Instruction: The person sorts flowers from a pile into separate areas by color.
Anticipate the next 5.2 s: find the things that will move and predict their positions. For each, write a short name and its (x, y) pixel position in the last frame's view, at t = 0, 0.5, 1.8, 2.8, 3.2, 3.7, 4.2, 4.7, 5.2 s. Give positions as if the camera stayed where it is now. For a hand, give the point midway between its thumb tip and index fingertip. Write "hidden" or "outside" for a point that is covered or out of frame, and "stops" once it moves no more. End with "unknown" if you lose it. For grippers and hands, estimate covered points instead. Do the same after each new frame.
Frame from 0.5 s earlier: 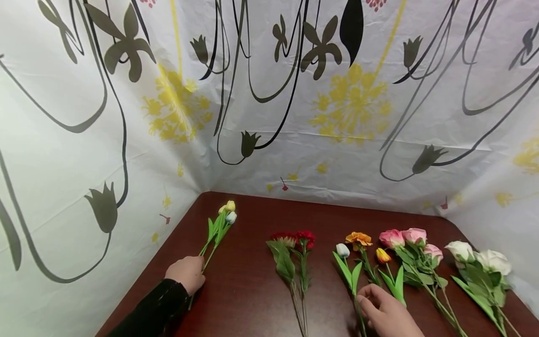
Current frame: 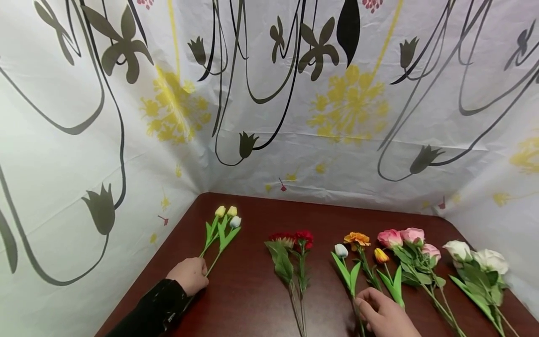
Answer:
pale blue tulip: (221, 249) (232, 248) (339, 275) (335, 283) stops
yellow tulip: (215, 235) (215, 235) (215, 235) (215, 235) (215, 235) (215, 235) (215, 235) (205, 244) (216, 241)
left hand: (202, 282) (219, 282) (299, 325) (260, 302) (254, 299) (210, 270) (193, 271) (187, 272) (202, 276)
right hand: (359, 302) (346, 304) (341, 309) (361, 317) (362, 317) (374, 305) (374, 308) (375, 313) (353, 307)

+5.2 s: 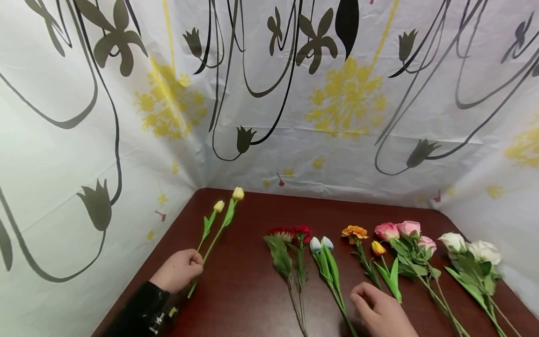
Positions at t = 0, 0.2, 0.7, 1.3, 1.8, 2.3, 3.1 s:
yellow tulip: (216, 237) (239, 246) (270, 269) (257, 284) stops
yellow tulip: (201, 242) (201, 242) (201, 242) (201, 242) (201, 242) (199, 246) (208, 254)
left hand: (201, 271) (225, 287) (263, 323) (244, 312) (224, 294) (192, 277) (191, 288)
right hand: (352, 299) (311, 295) (268, 301) (265, 311) (286, 299) (339, 291) (340, 301)

